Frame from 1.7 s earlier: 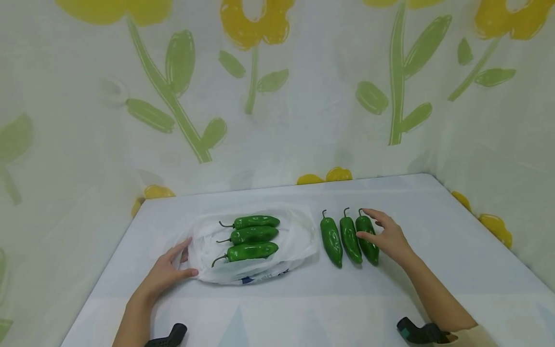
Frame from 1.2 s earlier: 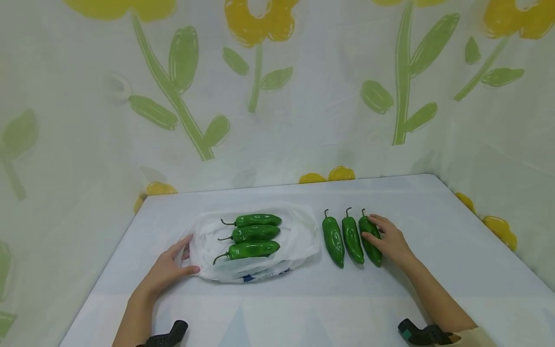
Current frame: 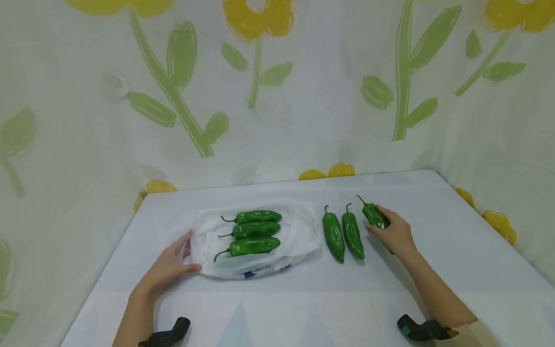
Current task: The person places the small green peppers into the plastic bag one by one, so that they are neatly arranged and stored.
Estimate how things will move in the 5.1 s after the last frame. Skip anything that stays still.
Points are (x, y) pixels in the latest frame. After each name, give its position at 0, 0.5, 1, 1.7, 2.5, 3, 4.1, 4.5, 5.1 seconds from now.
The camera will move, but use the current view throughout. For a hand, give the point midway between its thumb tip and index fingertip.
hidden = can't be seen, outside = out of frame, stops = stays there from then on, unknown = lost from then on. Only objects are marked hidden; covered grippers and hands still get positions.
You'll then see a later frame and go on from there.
green pepper: (378, 223) (350, 207) (302, 207) (253, 228) (245, 258) (246, 260) (250, 254) (252, 254) (255, 253)
right hand: (372, 217) (342, 206) (295, 208) (247, 232) (239, 261) (240, 262) (246, 253) (255, 241) (283, 225)

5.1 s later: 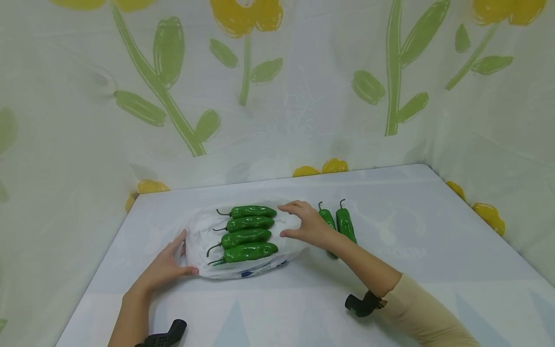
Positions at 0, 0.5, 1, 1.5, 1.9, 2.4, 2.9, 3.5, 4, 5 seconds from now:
green pepper: (346, 227) (346, 227) (346, 227) (346, 232) (351, 223) (350, 215) (332, 202) (296, 194) (262, 203) (248, 210)
right hand: (278, 223) (310, 213) (336, 209) (344, 214) (347, 218) (348, 211) (331, 201) (293, 195) (259, 204) (243, 209)

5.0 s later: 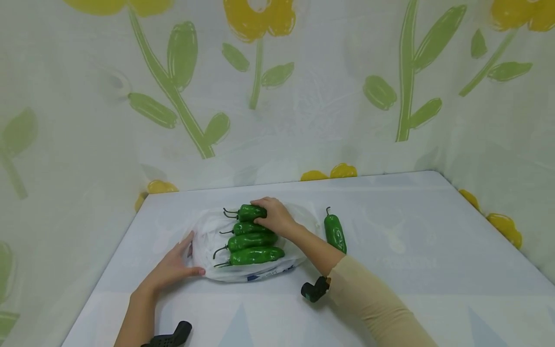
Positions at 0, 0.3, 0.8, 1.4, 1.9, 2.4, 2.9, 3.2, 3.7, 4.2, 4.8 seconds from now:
green pepper: (335, 234) (335, 234) (335, 234) (335, 234) (335, 234) (335, 234) (335, 234) (334, 240) (334, 237) (338, 228) (337, 214)
right hand: (250, 212) (249, 214) (251, 217) (255, 212) (269, 206) (290, 207) (315, 217) (325, 222) (329, 227) (338, 226) (334, 213)

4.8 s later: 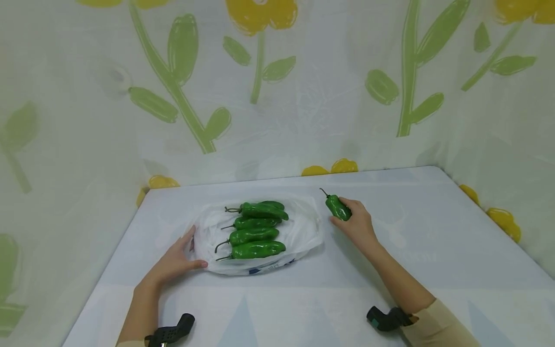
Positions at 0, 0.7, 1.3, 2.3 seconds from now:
green pepper: (340, 209) (307, 196) (266, 205) (253, 223)
right hand: (335, 208) (302, 198) (262, 207) (248, 225)

